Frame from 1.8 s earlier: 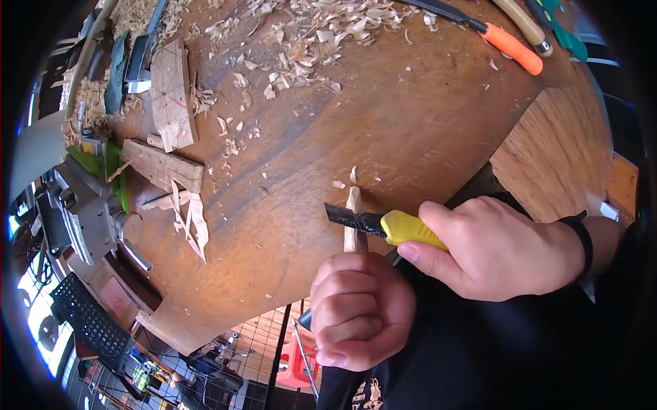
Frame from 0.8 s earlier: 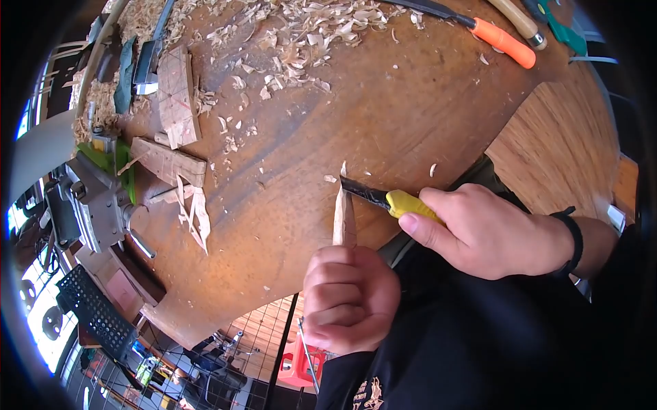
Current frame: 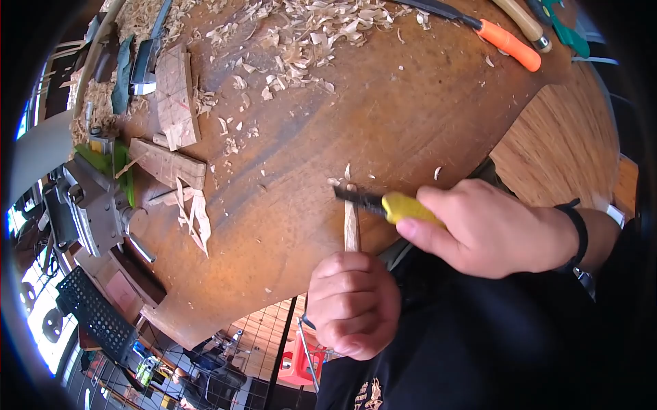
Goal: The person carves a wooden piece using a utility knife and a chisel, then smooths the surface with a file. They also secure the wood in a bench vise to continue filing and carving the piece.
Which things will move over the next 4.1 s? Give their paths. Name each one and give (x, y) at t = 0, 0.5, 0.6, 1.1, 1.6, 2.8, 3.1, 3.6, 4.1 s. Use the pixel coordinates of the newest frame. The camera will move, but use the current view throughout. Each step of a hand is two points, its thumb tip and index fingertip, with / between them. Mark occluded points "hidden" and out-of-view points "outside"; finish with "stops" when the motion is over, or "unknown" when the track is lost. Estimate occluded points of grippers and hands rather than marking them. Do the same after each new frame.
yellow and black utility knife: (404, 209) (401, 202) (402, 215) (398, 211) (403, 210) (411, 178) (432, 148) (528, 66) (528, 55)
tapered carved wooden piece: (352, 245) (360, 242) (356, 244) (350, 243) (354, 246) (314, 257) (369, 270) (456, 124) (478, 144)
left hand: (339, 346)/(365, 314) (377, 347)/(390, 311) (362, 348)/(382, 312) (343, 350)/(370, 315) (341, 346)/(369, 316) (228, 320)/(281, 326) (256, 315)/(304, 317) (294, 165)/(283, 140) (347, 132)/(353, 110)
right hand: (407, 231)/(444, 226) (401, 224)/(439, 222) (403, 233)/(442, 229) (397, 234)/(441, 229) (404, 228)/(444, 229) (398, 243)/(413, 224) (415, 213)/(407, 205) (505, 78)/(493, 78) (511, 80)/(498, 86)

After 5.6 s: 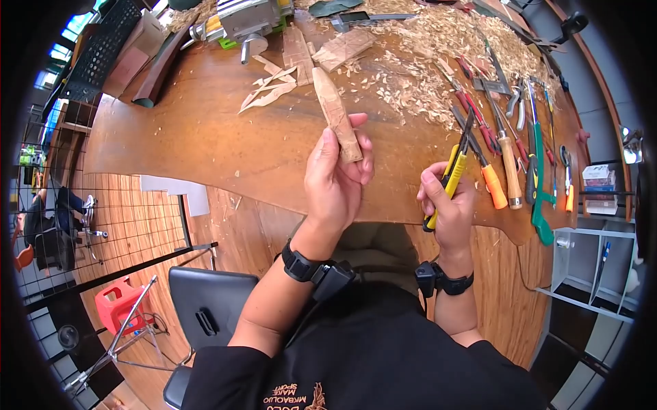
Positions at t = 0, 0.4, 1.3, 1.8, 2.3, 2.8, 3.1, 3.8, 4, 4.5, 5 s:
tapered carved wooden piece: (336, 115) (339, 114) (347, 117) (354, 116) (353, 118) (349, 131) (350, 133) (358, 131) (361, 129) stops
left hand: (320, 129)/(358, 114) (323, 127)/(361, 115) (331, 130)/(364, 119) (352, 134)/(363, 123) (363, 137)/(362, 128) (365, 138)/(367, 127) (345, 130)/(369, 131) (336, 135)/(370, 123) (340, 136)/(369, 121) (350, 141)/(367, 117) (355, 143)/(363, 114)

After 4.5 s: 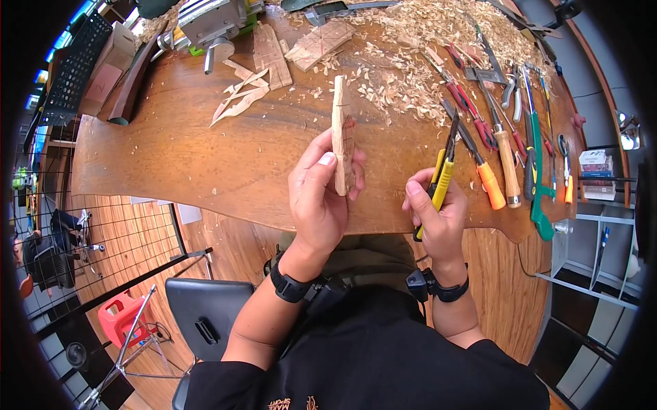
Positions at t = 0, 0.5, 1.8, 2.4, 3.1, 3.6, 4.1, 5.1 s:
tapered carved wooden piece: (341, 135) (344, 136) (350, 118) (346, 119) (323, 126) (317, 130) (319, 126) (362, 126)
left hand: (326, 154)/(346, 121) (332, 156)/(341, 118) (362, 159)/(333, 112) (363, 160)/(341, 113) (308, 137)/(343, 166) (307, 145)/(329, 167) (307, 146)/(361, 131) (323, 137)/(370, 135)

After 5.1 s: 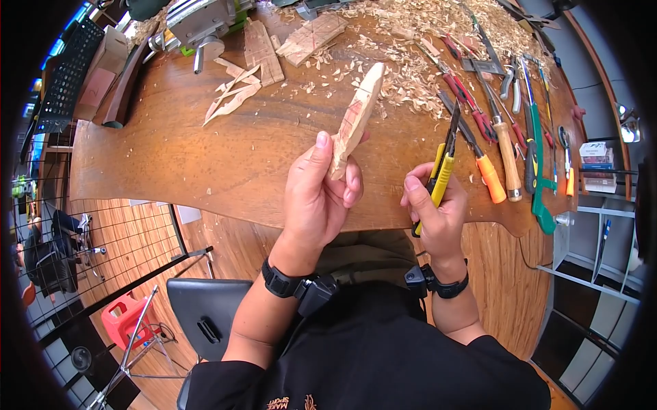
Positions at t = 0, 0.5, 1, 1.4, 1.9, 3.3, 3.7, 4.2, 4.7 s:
yellow and black utility knife: (442, 168) (450, 156) (428, 181) (422, 185) (400, 194) (398, 192) (397, 199) (394, 190) (398, 197)
tapered carved wooden piece: (355, 120) (380, 144) (374, 169) (347, 174) stops
left hand: (315, 133)/(364, 130) (339, 144)/(380, 153) (389, 177)/(374, 149) (350, 178)/(350, 153) (348, 185)/(345, 154) (340, 190)/(343, 159) (344, 180)/(340, 159) stops
right hand: (410, 179)/(409, 179) (424, 161)/(416, 155) (395, 195)/(399, 196) (419, 186)/(404, 208) (400, 192)/(401, 225) (395, 186)/(402, 225) (399, 192)/(398, 235) (394, 185)/(398, 226) (398, 195)/(400, 235)

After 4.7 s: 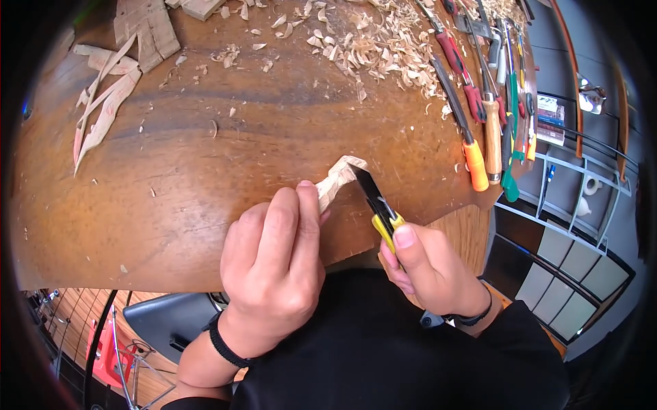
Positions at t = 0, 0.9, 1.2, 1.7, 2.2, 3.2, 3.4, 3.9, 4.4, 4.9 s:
yellow and black utility knife: (387, 222) (383, 219) (384, 218) (386, 225) (379, 219) (381, 228) (397, 215) (380, 205) (380, 209) (380, 219)
left hand: (311, 211)/(301, 187) (298, 210)/(303, 185) (298, 215)/(303, 187) (307, 210)/(298, 188) (310, 210)/(298, 189) (304, 212)/(297, 189) (304, 212)/(298, 188) (310, 210)/(299, 182) (314, 206)/(297, 184) (312, 212)/(298, 189)
right hand: (394, 230)/(392, 267) (388, 220)/(387, 261) (390, 224)/(389, 262) (393, 228)/(391, 267) (388, 222)/(386, 263) (395, 205)/(393, 267) (408, 211)/(400, 260) (383, 211)/(394, 244) (383, 215)/(397, 250) (384, 227)/(387, 261)

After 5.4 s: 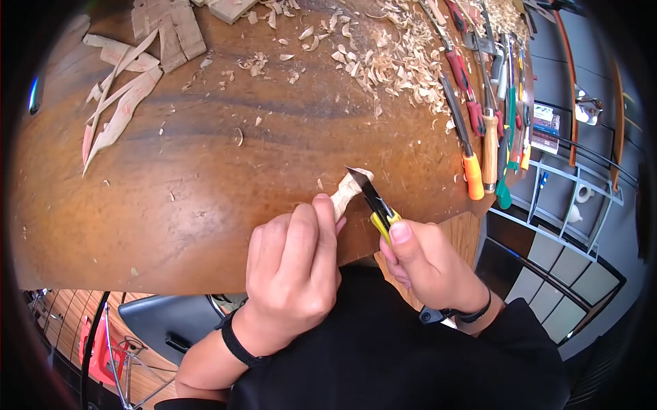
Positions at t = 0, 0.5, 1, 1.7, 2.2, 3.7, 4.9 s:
yellow and black utility knife: (386, 222) (388, 235) (388, 229) (406, 232) (446, 194) (436, 193) (406, 221)
tapered carved wooden piece: (328, 212) (325, 220) (327, 216) (325, 221) (360, 245) (372, 258) (341, 211)
left hand: (319, 222)/(321, 199) (314, 220)/(323, 201) (320, 223)/(322, 201) (325, 218)/(328, 206) (368, 248)/(362, 233) (381, 226)/(379, 213) (340, 219)/(345, 190)
right hand: (388, 224)/(393, 260) (396, 236)/(391, 276) (397, 230)/(396, 270) (422, 210)/(402, 271) (404, 223)/(383, 196) (403, 223)/(385, 207) (413, 229)/(390, 241)

